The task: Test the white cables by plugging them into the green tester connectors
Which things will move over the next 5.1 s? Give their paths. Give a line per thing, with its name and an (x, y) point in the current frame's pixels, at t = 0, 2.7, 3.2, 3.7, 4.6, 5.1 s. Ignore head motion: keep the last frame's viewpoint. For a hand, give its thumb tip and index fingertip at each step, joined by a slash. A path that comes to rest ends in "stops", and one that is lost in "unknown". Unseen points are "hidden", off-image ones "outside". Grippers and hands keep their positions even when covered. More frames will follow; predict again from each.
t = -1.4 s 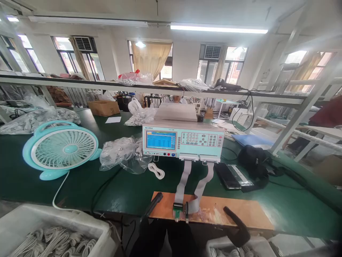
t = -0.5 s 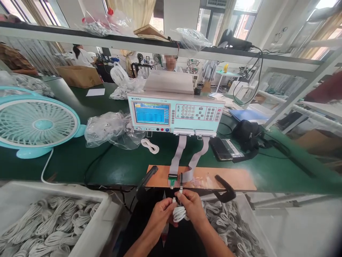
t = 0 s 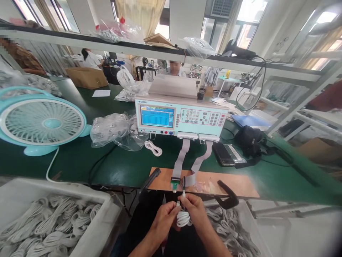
coiled white cable: (183, 218) hidden (176, 211) (176, 209) hidden hidden
coiled white cable: hidden hidden hidden (162, 218) (186, 238) (184, 235)
coiled white cable: hidden hidden hidden (155, 246) outside outside

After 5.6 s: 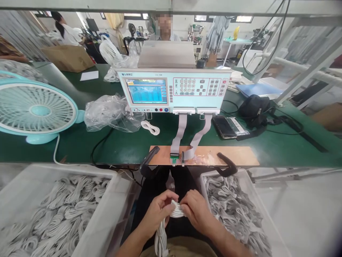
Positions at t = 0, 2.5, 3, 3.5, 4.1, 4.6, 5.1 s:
coiled white cable: (177, 210) hidden hidden hidden (182, 184) stops
coiled white cable: (161, 239) hidden hidden hidden (167, 206) (166, 200) (172, 197)

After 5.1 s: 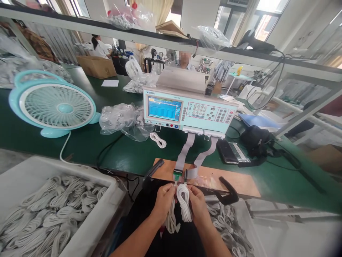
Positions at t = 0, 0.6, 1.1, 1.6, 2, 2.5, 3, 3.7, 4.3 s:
coiled white cable: (184, 202) (183, 202) (186, 211) (189, 220) hidden hidden hidden hidden hidden
coiled white cable: (171, 217) (169, 218) (174, 225) (180, 232) (185, 239) (182, 217) (178, 226) (182, 208) (184, 206)

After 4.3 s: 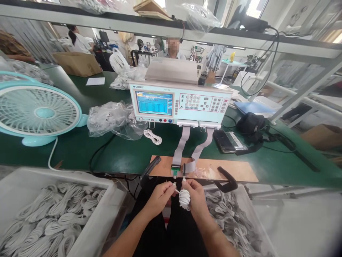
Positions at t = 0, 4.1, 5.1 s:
coiled white cable: (184, 199) (184, 191) hidden
coiled white cable: hidden (177, 203) (185, 217)
coiled white cable: hidden (174, 222) (184, 243)
left hand: (177, 185)/(177, 194) (175, 178)/(177, 187) (190, 213)/(189, 210)

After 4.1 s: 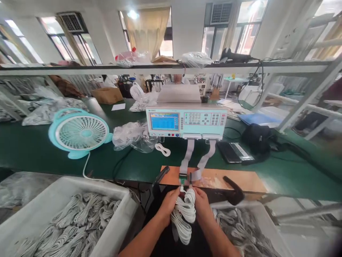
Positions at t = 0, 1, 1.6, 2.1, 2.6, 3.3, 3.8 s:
coiled white cable: (184, 211) (192, 224) (184, 232) (186, 215) (191, 206) stops
coiled white cable: (182, 229) (191, 248) outside (185, 243) (188, 237) (179, 231) (183, 225)
left hand: (182, 186)/(185, 196) (196, 220)/(196, 217) (188, 219)/(187, 224) (188, 202)/(185, 204) (188, 196)/(186, 200) (183, 191)/(183, 202) (184, 189)/(182, 200)

